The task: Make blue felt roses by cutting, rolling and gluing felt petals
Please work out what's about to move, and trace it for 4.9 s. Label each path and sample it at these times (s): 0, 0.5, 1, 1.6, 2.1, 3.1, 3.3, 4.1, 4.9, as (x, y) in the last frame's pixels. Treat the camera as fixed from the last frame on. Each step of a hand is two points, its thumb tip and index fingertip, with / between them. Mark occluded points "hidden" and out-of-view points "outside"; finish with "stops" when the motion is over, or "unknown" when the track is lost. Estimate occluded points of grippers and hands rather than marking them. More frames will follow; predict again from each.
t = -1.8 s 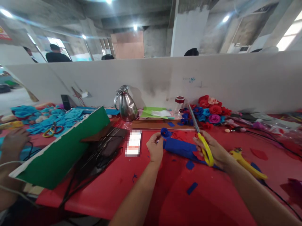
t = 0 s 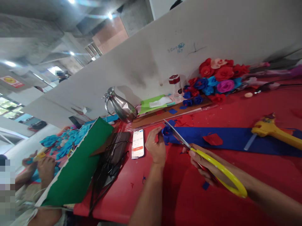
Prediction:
scissors with yellow and red handles: (198, 153) (198, 152) (197, 152) (189, 161) stops
blue felt rose: (166, 132) (166, 132) (166, 132) (166, 127) (174, 127) (187, 132) (188, 132) (190, 135) (188, 141)
left hand: (159, 132)/(163, 129) (159, 131)/(163, 129) (159, 132)/(163, 129) (159, 131)/(162, 130) (173, 133)/(173, 132) (192, 139)/(189, 141) (192, 139)/(189, 141) (187, 141)/(188, 143) (192, 141)/(193, 145)
right hand: (189, 151)/(193, 161) (189, 152)/(189, 161) (187, 151)/(188, 159) (192, 163)/(185, 154) (191, 154)/(190, 156) (194, 139)/(195, 136) (195, 138)/(193, 136) (191, 143)/(194, 143) (194, 147)/(192, 150)

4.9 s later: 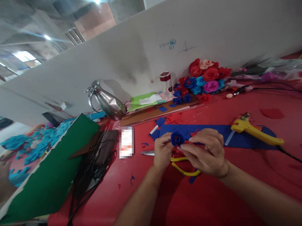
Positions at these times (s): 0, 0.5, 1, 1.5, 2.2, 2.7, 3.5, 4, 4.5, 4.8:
blue felt rose: (177, 139) (173, 135) (177, 134) (178, 136) (180, 138) (177, 136) (174, 128) (179, 131) (177, 133) (177, 134)
right hand: (182, 145)/(181, 148) (188, 148)/(184, 151) (185, 139)/(180, 139) (188, 142)/(182, 144) (182, 144)/(178, 146) (196, 140)/(190, 140) (183, 137)/(182, 135) (186, 136)/(185, 136) (191, 138)/(190, 138) (185, 142)/(185, 140)

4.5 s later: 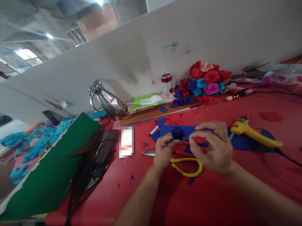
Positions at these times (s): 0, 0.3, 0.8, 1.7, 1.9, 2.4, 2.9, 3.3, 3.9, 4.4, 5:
blue felt rose: (177, 133) (178, 135) (180, 139) (178, 134) (181, 135) (178, 135) (180, 137) (180, 137) (179, 136) (178, 134) (177, 134)
left hand: (182, 140)/(183, 143) (181, 139)/(182, 142) (180, 139)/(182, 146) (173, 138)/(177, 137) (172, 138)/(177, 139) (172, 137)/(178, 138) (172, 135)/(177, 137) (173, 135)/(177, 137) (172, 135)/(176, 137) (171, 137)/(174, 137) (172, 137)/(173, 136)
right hand: (191, 138)/(191, 138) (186, 142)/(185, 141) (195, 150)/(189, 152) (189, 130)/(184, 131) (188, 130)/(183, 132) (192, 132)/(189, 134) (187, 134)/(184, 133) (187, 134)/(183, 135) (191, 135)/(185, 134) (187, 138)/(183, 138) (185, 138)/(183, 140)

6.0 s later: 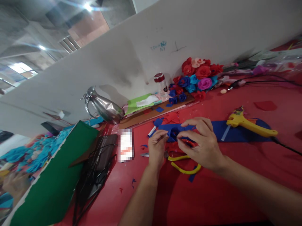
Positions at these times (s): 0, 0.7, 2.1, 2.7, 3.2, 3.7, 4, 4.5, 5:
blue felt rose: (174, 133) (174, 132) (175, 135) (175, 138) (176, 138) (176, 139) (175, 137) (170, 130) (171, 133)
left hand: (169, 136)/(170, 136) (168, 137)/(171, 135) (170, 136)/(173, 138) (171, 136)/(174, 138) (173, 137)/(175, 139) (175, 136)/(176, 141) (174, 136)/(176, 141) (171, 135)/(171, 136) (172, 135)/(172, 136)
right hand: (180, 136)/(179, 138) (181, 135)/(178, 135) (183, 137)/(180, 139) (182, 135)/(178, 135) (184, 134)/(179, 136) (186, 134)/(180, 136) (182, 137)/(180, 138) (187, 139)/(182, 140) (181, 134)/(177, 135)

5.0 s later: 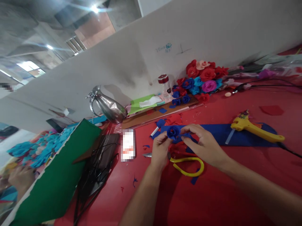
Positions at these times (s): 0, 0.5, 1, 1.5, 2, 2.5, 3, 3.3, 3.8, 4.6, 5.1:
blue felt rose: (174, 134) (161, 127) (165, 127) (173, 132) (180, 136) (182, 138) (183, 139) (181, 137) (179, 136) stops
left hand: (176, 136)/(176, 137) (165, 131)/(163, 132) (170, 135)/(166, 137) (175, 138)/(172, 139) (179, 141)/(176, 141) (181, 141)/(176, 143) (180, 142)/(178, 144) (179, 141)/(176, 142) (178, 139)/(174, 140) (175, 139)/(172, 139) (176, 141)/(172, 140)
right hand: (185, 136)/(180, 136) (187, 136)/(184, 135) (183, 132)/(179, 128) (186, 134)/(184, 136) (184, 132)/(182, 135) (183, 132)/(183, 135) (182, 134)/(181, 138) (183, 134)/(182, 133) (183, 137)/(181, 131) (183, 136)/(182, 129) (182, 132)/(182, 135)

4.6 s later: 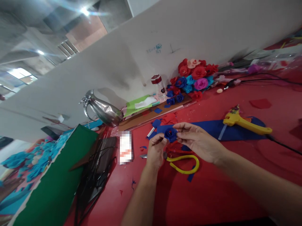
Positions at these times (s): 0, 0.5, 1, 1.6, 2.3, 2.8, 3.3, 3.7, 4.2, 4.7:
blue felt rose: (171, 134) (172, 136) (174, 136) (172, 134) (173, 136) (179, 143) (177, 141) (177, 140) (177, 140) (175, 139)
left hand: (169, 139)/(167, 139) (170, 140)/(167, 140) (172, 141)/(169, 141) (170, 139)/(168, 138) (172, 140)/(169, 140) (175, 144)/(172, 145) (174, 144)/(171, 144) stops
right hand: (176, 136)/(175, 129) (175, 132)/(175, 134) (176, 134)/(178, 134) (177, 134)/(176, 130) (178, 131)/(175, 130) (175, 134)/(177, 140) (174, 133)/(174, 135) (175, 133)/(176, 135) (174, 136)/(178, 136) (175, 135)/(181, 136)

